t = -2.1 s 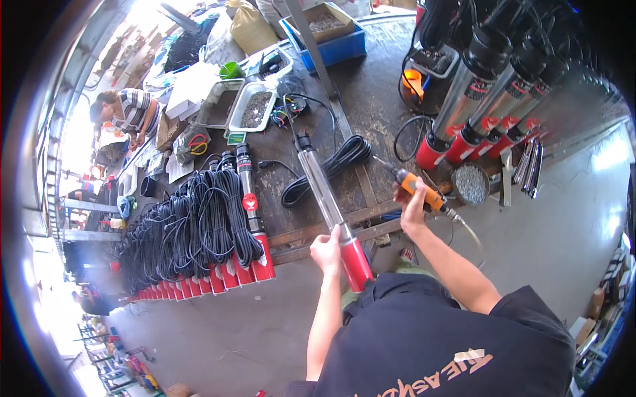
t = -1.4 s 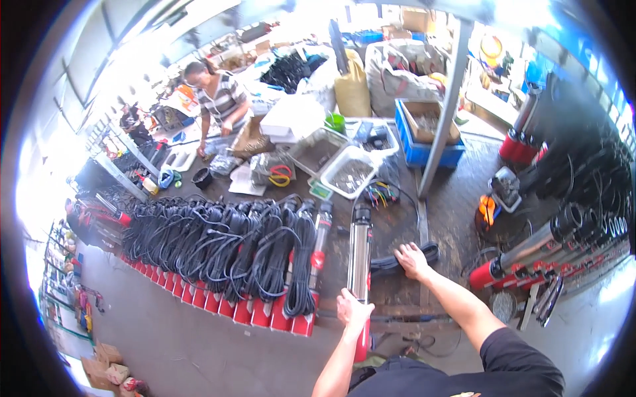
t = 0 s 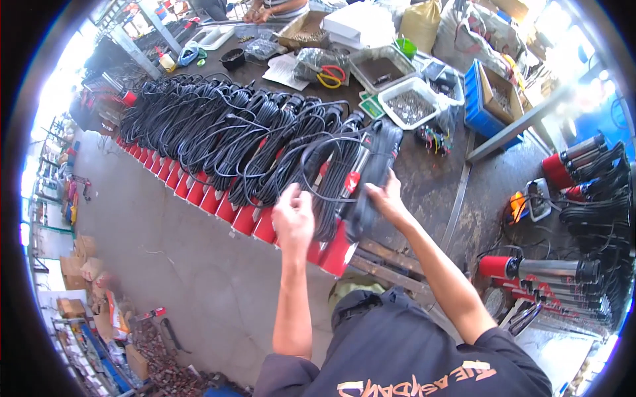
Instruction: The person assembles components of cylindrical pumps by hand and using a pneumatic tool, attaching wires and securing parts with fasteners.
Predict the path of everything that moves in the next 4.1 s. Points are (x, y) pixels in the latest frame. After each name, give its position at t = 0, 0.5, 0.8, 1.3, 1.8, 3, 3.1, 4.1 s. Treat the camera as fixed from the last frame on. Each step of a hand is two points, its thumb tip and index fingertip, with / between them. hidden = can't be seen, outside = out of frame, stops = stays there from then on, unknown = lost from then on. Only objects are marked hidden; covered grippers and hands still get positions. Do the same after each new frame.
coiled black power cable: (373, 179) (355, 186) stops
orange pneumatic screwdriver: hidden (473, 287) (470, 281) (487, 313) hidden (497, 307) stops
steel pump with red base: (537, 269) (537, 269) (537, 269) (528, 267) (492, 309) (477, 312) (478, 310) (407, 280)
left hand: (303, 198)/(300, 192) (389, 251)/(388, 247) (569, 271)/(573, 253) (578, 267)/(579, 258) (546, 334)/(552, 330) (491, 396)/(490, 393) (492, 394)/(492, 390) (443, 364)/(436, 350)
right hand: (369, 195)/(380, 172) (425, 251)/(445, 238) (460, 282)/(464, 278) (473, 320)/(483, 310) (524, 244)/(545, 239) (512, 232)/(507, 239) (528, 217)/(528, 216) (448, 255)/(435, 254)

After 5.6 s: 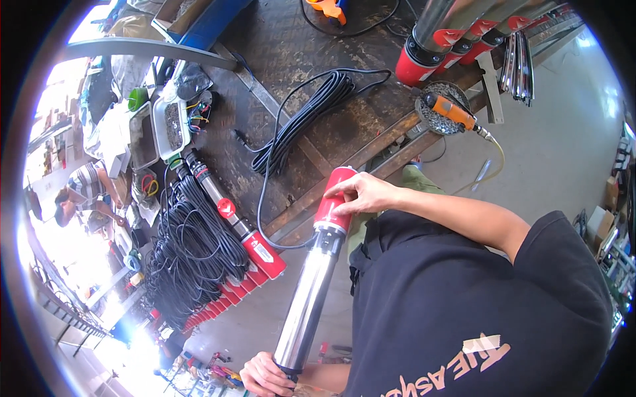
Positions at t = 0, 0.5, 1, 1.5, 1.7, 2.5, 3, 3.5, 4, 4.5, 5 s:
steel pump with red base: (316, 278) (351, 271) (372, 266) (377, 265) (386, 259) (395, 261) (390, 262) (392, 262) (353, 258) (299, 132) (317, 132)
flat metal mesh strip: hidden (501, 89) (490, 78) (509, 146) (422, 154) (334, 164) (356, 214) (356, 209) (330, 178) (311, 157) (326, 160)
left hand: outside/(272, 394) outside (304, 288)/(318, 292) (345, 214)/(345, 205) (344, 196)/(347, 202) (334, 201)/(323, 171) (350, 241)/(352, 215) (368, 234)/(348, 213) (351, 230)/(332, 219) (303, 148)/(315, 153) (337, 149)/(327, 159)
right hand: (337, 213)/(329, 197) (366, 205)/(352, 197) (485, 99)/(499, 102) (497, 140)/(508, 135) (413, 160)/(419, 142) (335, 198)/(337, 175) (389, 201)/(372, 195) (396, 204)/(386, 197) (374, 226)/(320, 224) (310, 157)/(312, 145) (337, 152)/(333, 150)

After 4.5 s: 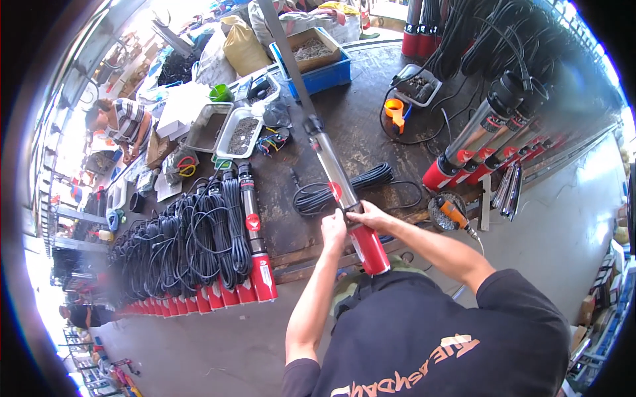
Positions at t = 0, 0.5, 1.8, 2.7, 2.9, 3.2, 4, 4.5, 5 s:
orange pneumatic screwdriver: (452, 211) (452, 211) (452, 211) (452, 211) (452, 211) (452, 211) (452, 211) (450, 212) (475, 213)
steel pump with red base: (341, 196) (353, 202) (353, 202) (358, 202) (357, 202) (358, 201) (357, 201) (353, 201) (352, 203)
flat metal mesh strip: (352, 210) (361, 217) (367, 215) stops
left hand: (339, 208)/(344, 216) (365, 218)/(353, 224) (367, 222)/(362, 221) (374, 218)/(353, 216) (373, 220)/(353, 217) (375, 220)/(354, 216) (373, 220)/(354, 216) stops
right hand: (346, 214)/(348, 208) (365, 219)/(360, 219) (367, 215)/(362, 215) (444, 219)/(445, 220) (445, 215)/(446, 216) (444, 221)/(445, 222) (373, 213)/(374, 209) (451, 202)/(438, 204) (468, 207)/(466, 204)

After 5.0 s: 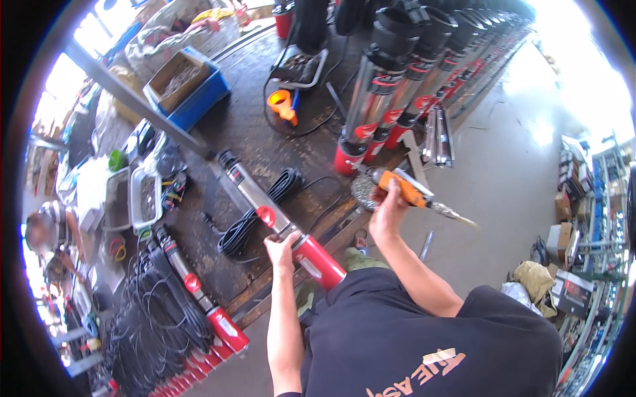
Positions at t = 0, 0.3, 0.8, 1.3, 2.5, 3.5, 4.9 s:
orange pneumatic screwdriver: (401, 189) (357, 212) (319, 203) (319, 203) (318, 202) (311, 216) (447, 233)
left hand: (297, 233)/(278, 234) (298, 233)/(279, 233) (300, 229)/(281, 232) (300, 229)/(281, 232) (300, 230)/(280, 231) (300, 230)/(282, 233) (376, 185)/(375, 182)
right hand: (394, 179)/(391, 176) (342, 204)/(343, 176) (304, 203)/(307, 193) (304, 202)/(308, 192) (305, 202)/(308, 193) (299, 214)/(299, 206) (422, 218)/(429, 213)

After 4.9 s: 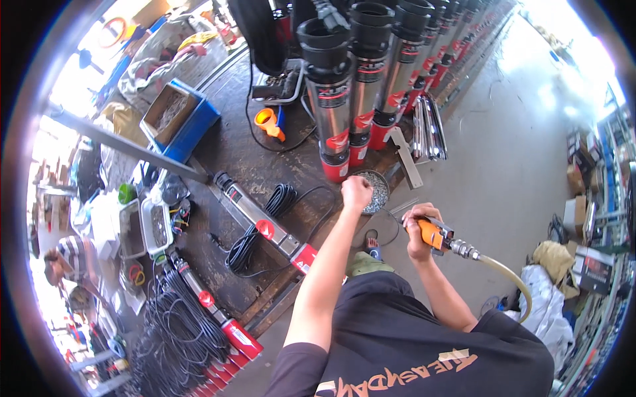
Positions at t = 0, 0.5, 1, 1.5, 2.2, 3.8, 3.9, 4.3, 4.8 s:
orange pneumatic screwdriver: (430, 234) (415, 220) (376, 220) (338, 242) (320, 220) (426, 225) (426, 223) (371, 209) (278, 211)
left hand: (369, 188)/(368, 185) (335, 204)/(344, 205) (309, 232)/(315, 235) (298, 243)/(306, 250) (287, 265)/(285, 260) (370, 188)/(369, 194) (368, 189)/(367, 194) (305, 214)/(311, 212) (251, 226)/(256, 222)
right hand: (410, 219)/(416, 213) (391, 209)/(398, 198) (353, 220)/(355, 204) (318, 245)/(318, 234) (301, 226)/(301, 219) (410, 216)/(415, 205) (408, 215)/(413, 203) (347, 207)/(349, 188) (262, 213)/(259, 199)

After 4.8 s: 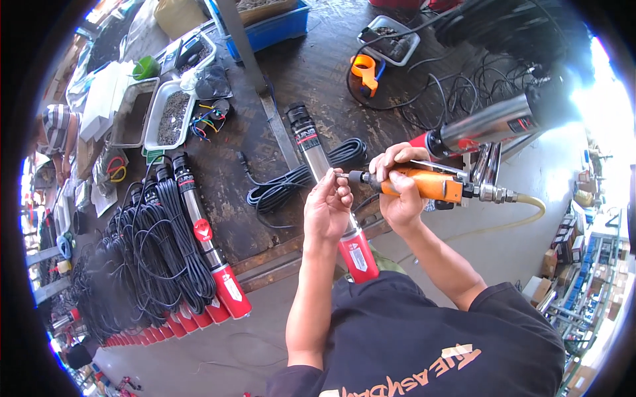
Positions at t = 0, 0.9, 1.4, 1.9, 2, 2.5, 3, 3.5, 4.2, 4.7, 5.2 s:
orange pneumatic screwdriver: (422, 185) (350, 100) (344, 97) (368, 117) (377, 116) (358, 114) (344, 99) (328, 93) (423, 174) (438, 191) (438, 191)
steel pump with red base: (331, 194) (331, 194) (331, 194) (331, 194) (331, 194) (331, 194) (331, 194) (332, 183) (336, 189) (311, 208) (297, 207)
left hand: (327, 172)/(336, 170) (314, 143)/(315, 136) (291, 146)/(297, 147) (310, 137)/(318, 136) (316, 135)/(324, 135) (313, 121)/(320, 121) (315, 124)/(316, 118) (340, 183)/(325, 183) (360, 205)/(322, 195) (330, 212)/(294, 211) (324, 220)/(289, 218)
right hand: (395, 175)/(403, 159) (327, 99)/(328, 91) (319, 100)/(319, 95) (340, 116)/(340, 101) (349, 112)/(350, 98) (336, 110)/(336, 97) (322, 103)/(318, 92) (307, 103)/(307, 94) (416, 158)/(406, 140) (412, 171)/(395, 181) (309, 189)/(302, 180)

